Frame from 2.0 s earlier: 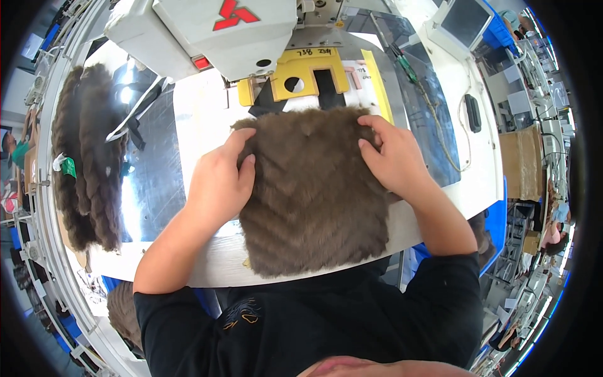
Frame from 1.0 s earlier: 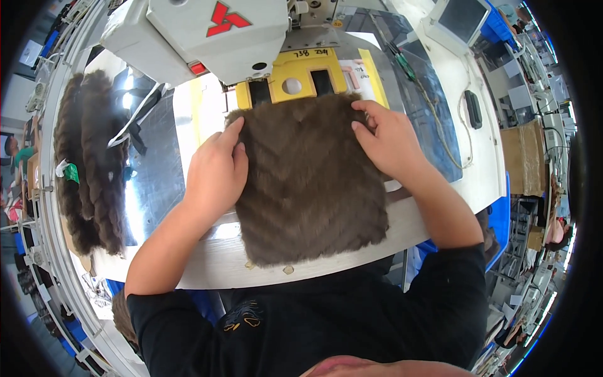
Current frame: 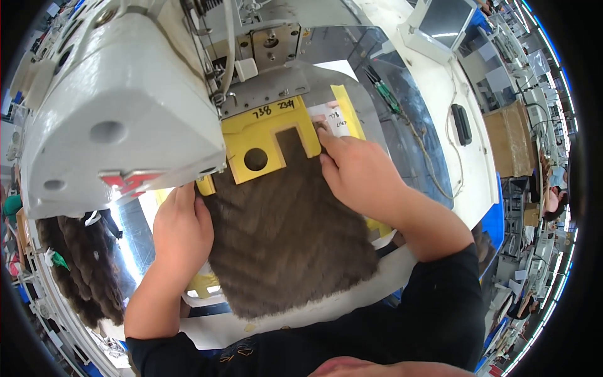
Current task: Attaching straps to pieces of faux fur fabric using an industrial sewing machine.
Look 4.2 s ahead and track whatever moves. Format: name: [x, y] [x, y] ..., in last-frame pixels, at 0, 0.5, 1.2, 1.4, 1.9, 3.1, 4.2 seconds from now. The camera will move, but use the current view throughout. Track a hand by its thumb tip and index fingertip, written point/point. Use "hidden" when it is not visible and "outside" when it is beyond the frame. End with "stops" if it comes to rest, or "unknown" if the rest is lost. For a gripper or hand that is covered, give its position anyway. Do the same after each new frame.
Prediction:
square brown faux fur panel: [285, 231] [303, 226] [303, 202] [253, 214] [244, 189] [274, 173] [274, 173]
long brown faux fur strap: hidden hidden hidden [62, 195] [125, 301] [274, 298] [301, 295]
left hand: [196, 201]/[191, 181] [204, 199]/[201, 180] [128, 168]/[125, 166] [62, 209]/[55, 204] unknown
right hand: [327, 159]/[325, 135] [341, 150]/[334, 131] [340, 146]/[336, 130] [306, 156]/[308, 151] [304, 153]/[308, 141] [304, 285]/[320, 282] [327, 326]/[351, 334]

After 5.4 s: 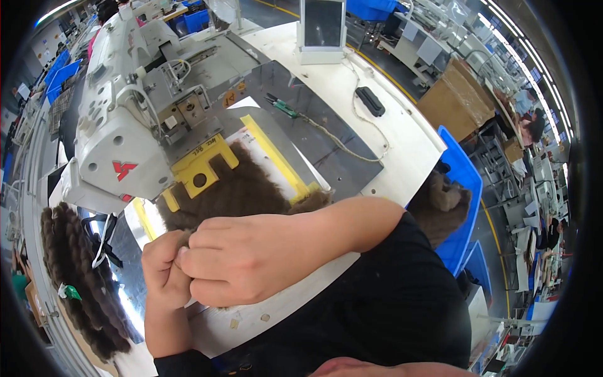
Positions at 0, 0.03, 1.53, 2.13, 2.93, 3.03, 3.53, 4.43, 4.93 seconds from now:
long brown faux fur strap: [306, 205] [305, 205] [237, 238] [248, 239] [254, 222] [251, 221] [252, 235] [246, 257] [247, 260]
left hand: [187, 250]/[193, 247] [188, 249]/[195, 246] [210, 223]/[180, 195] [209, 219]/[176, 192] [204, 225]/[204, 206] [207, 229]/[208, 211] [201, 226]/[201, 211] [189, 218]/[189, 203] [188, 217]/[187, 204]
right hand: [215, 290]/[220, 281] [215, 289]/[219, 280] [199, 216]/[203, 202] [185, 191]/[196, 186] [193, 186]/[204, 184] [192, 188]/[200, 182] [191, 186]/[184, 168] [189, 186]/[196, 182] [192, 182]/[201, 183]

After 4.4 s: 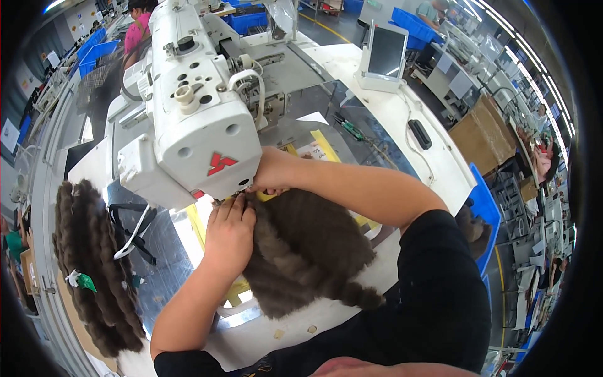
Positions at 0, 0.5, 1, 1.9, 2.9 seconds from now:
long brown faux fur strap: [300, 269] [297, 271] [296, 274] [289, 279] [292, 281]
left hand: [247, 223]/[247, 208] [244, 222]/[245, 209] [238, 221]/[240, 209] [232, 228]/[236, 208] [234, 225]/[239, 203]
right hand: [249, 191]/[257, 188] [248, 187]/[258, 189] [262, 205]/[251, 204] [257, 213]/[252, 207] [262, 214]/[262, 209]

